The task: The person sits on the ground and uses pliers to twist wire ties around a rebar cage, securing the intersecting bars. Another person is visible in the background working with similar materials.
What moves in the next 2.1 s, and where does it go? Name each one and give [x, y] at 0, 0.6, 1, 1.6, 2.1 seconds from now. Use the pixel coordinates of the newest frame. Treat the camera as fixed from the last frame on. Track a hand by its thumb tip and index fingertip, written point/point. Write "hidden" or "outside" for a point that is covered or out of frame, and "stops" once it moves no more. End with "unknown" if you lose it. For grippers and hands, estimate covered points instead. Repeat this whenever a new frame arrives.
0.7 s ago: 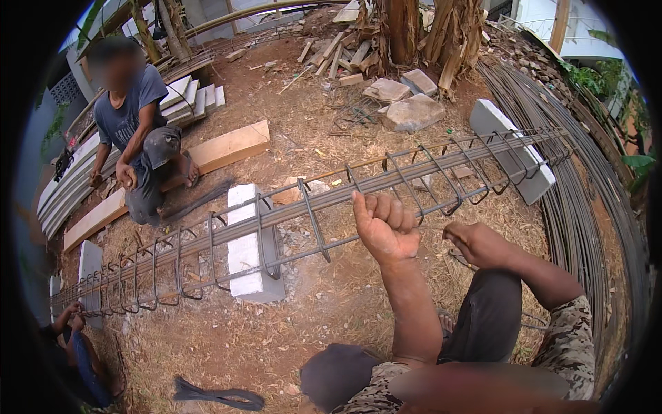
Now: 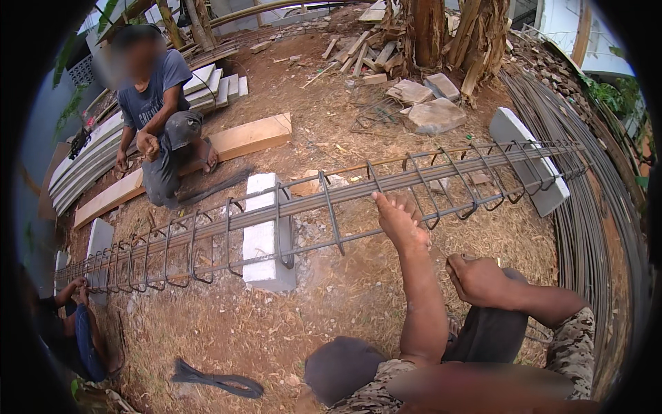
metal tying pliers: [451, 265] [460, 256] [465, 265] [536, 320] [541, 298]
left hand: [374, 190]/[393, 205] [397, 183]/[412, 206] [399, 181]/[415, 203] [434, 195]/[445, 213] [471, 271]/[463, 285]
right hand: [455, 271]/[455, 265] [467, 270]/[468, 269] [473, 258]/[472, 255] [520, 323]/[520, 323] [481, 228]/[473, 224]

